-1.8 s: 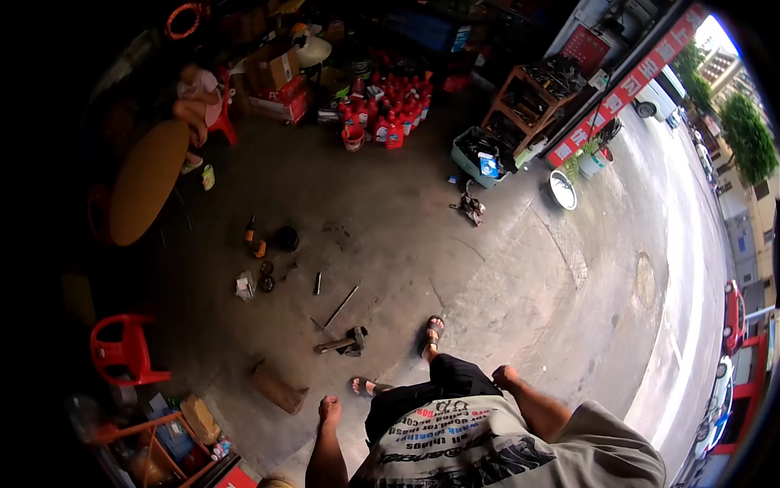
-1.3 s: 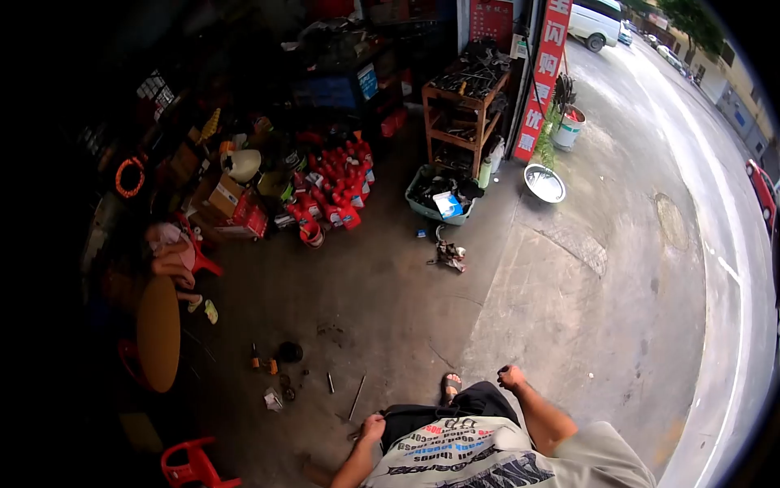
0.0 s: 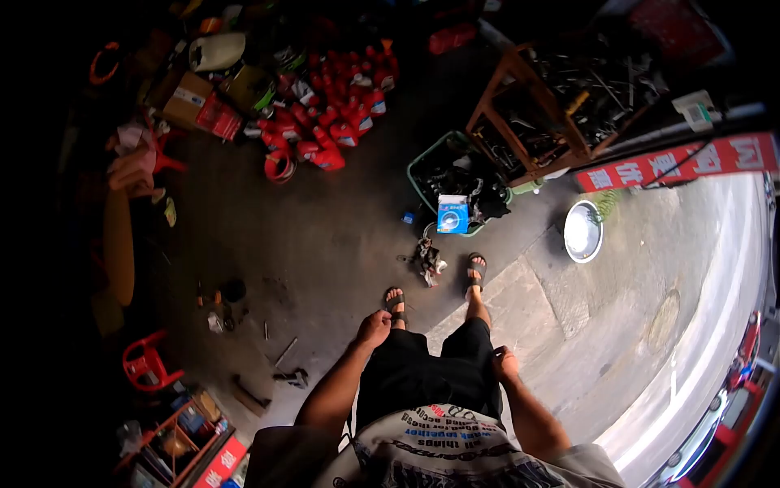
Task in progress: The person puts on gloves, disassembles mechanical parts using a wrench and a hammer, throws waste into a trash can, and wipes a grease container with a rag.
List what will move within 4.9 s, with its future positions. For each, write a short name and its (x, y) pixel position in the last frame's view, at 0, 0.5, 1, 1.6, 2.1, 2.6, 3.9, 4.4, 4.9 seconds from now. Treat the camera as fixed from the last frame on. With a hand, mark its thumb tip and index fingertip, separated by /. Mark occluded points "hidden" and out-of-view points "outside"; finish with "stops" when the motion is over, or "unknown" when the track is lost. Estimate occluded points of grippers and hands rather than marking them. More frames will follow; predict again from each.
left hand: (388, 319)/(388, 316) (440, 313)/(436, 310) (444, 294)/(440, 292) (423, 377)/(414, 369) (443, 425)/(432, 412) (470, 412)/(454, 407) (347, 340)/(355, 312) (322, 316)/(333, 289) (336, 366)/(348, 343)
right hand: (494, 355)/(496, 352) (476, 287)/(475, 286) (457, 279)/(454, 275) (417, 358)/(411, 349) (439, 402)/(438, 401) (457, 415)/(456, 413) (374, 369)/(375, 340) (362, 397)/(368, 376) (386, 453)/(383, 440)

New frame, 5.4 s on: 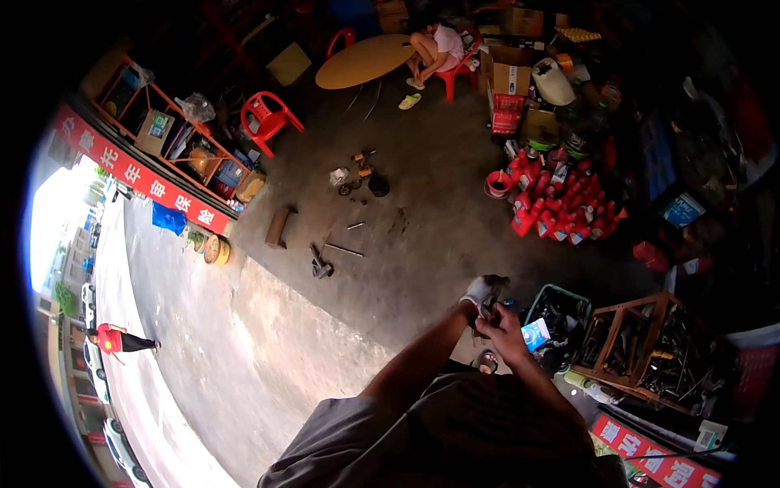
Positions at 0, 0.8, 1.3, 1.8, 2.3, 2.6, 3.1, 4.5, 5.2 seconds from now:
left hand: (504, 288)/(510, 280) (468, 304)/(466, 314) (436, 292)/(432, 300) (430, 239)/(433, 238) (426, 167)/(430, 165) (426, 166)/(428, 164) (387, 136)/(391, 141) (375, 166)/(375, 157) (376, 167)/(376, 158)
right hand: (476, 322)/(484, 321) (475, 316)/(475, 311) (434, 293)/(435, 286) (425, 220)/(418, 210) (413, 189)/(401, 187) (413, 173)/(408, 175) (397, 117)/(390, 123) (387, 154)/(388, 157) (388, 154)/(388, 157)

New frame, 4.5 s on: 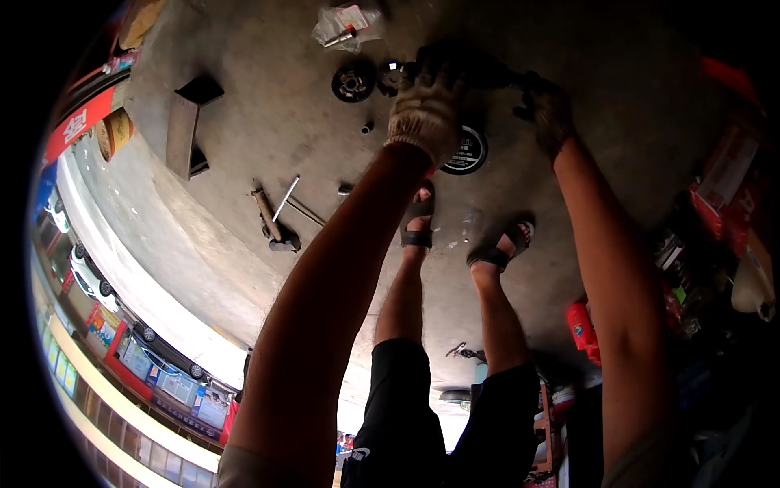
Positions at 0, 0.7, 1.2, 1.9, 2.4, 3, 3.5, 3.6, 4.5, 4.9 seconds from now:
round metal clutch plate: (391, 78) (391, 78) (391, 78) (391, 78) (391, 78) (391, 78) (391, 78) (391, 78) (407, 78) (359, 84)
large dark impact socket: (522, 81) (515, 80) (593, 195) (451, 200) hidden hidden hidden hidden hidden hidden
small metal sleeve: (383, 156) (383, 156) (383, 156) (398, 141) hidden hidden hidden hidden hidden hidden
left hand: (449, 106)/(467, 61) (448, 118)/(469, 71) (458, 119)/(468, 66) (408, 159)/(403, 151) (376, 132)/(361, 116) (365, 75)/(355, 79) (369, 75)/(355, 67) (374, 78)/(360, 67) (401, 65)/(396, 60) (362, 69)/(352, 74)
right hand: (525, 74)/(517, 78) (524, 71)/(516, 71) (612, 183)/(603, 180) (453, 190)/(449, 189) (429, 206)/(426, 211) (431, 244)/(427, 245) (440, 234)/(435, 231) stops

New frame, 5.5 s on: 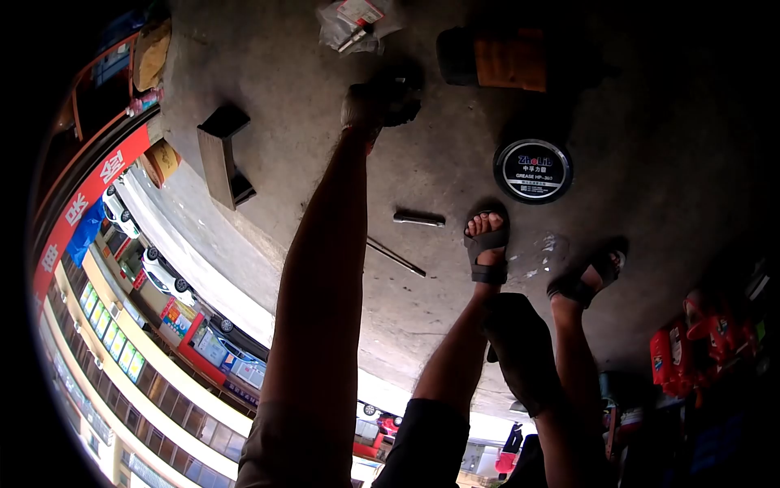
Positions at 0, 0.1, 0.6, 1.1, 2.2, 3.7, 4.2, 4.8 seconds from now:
round black clutch housing: (396, 98) (397, 102) (412, 138) (445, 213) (600, 484) (615, 419) hidden hidden
round metal clutch plate: (401, 118) (403, 121) (415, 136) (446, 208) hidden hidden hidden hidden
left hand: (405, 87)/(406, 89) (402, 88)/(401, 89) (403, 130)/(405, 126) (442, 209)/(437, 194) (598, 485)/(615, 474) (619, 423)/(625, 414) (620, 423)/(626, 417) (629, 430)/(631, 425)
right hand: (491, 324)/(489, 315) (492, 323)/(489, 315) (488, 331)/(492, 328) (508, 332)/(506, 335) outside (580, 474)/(580, 471) (577, 469)/(577, 468) (586, 476)/(589, 468)

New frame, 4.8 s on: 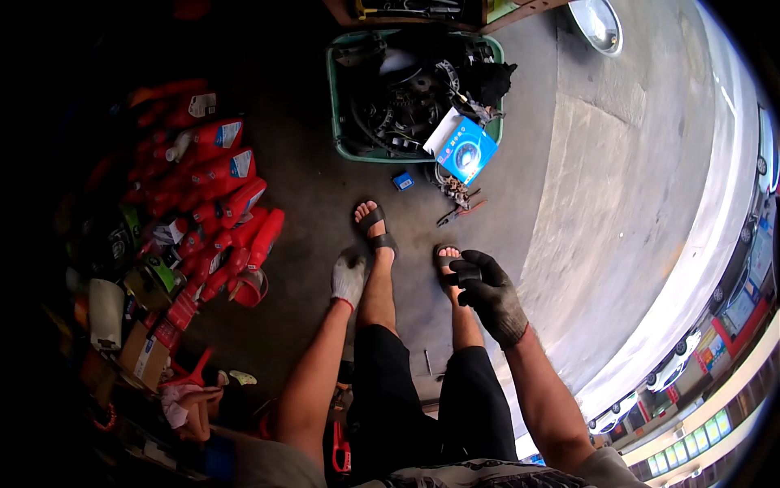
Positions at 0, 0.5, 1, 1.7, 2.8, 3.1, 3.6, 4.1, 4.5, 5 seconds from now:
large dark impact socket: (464, 273) (451, 108) hidden hidden hidden hidden hidden hidden hidden hidden
left hand: (361, 257)/(358, 250) (350, 277)/(350, 268) (333, 319)/(333, 314) stops
right hand: (471, 279)/(464, 259) (448, 94)/(444, 99) outside outside outside outside outside outside outside outside

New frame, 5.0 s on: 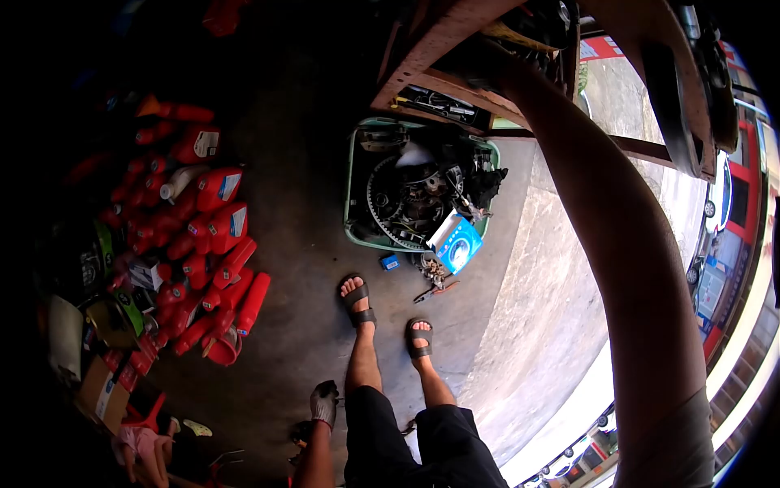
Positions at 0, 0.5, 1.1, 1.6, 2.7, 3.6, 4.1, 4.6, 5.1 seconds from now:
right hand: (440, 59)/(438, 49) (446, 60)/(443, 52) (451, 60)/(448, 48) (443, 57)/(441, 48) (479, 75)/(483, 81) (510, 80)/(512, 73) (497, 80)/(495, 74) (495, 82)/(483, 73) (486, 83)/(477, 73)

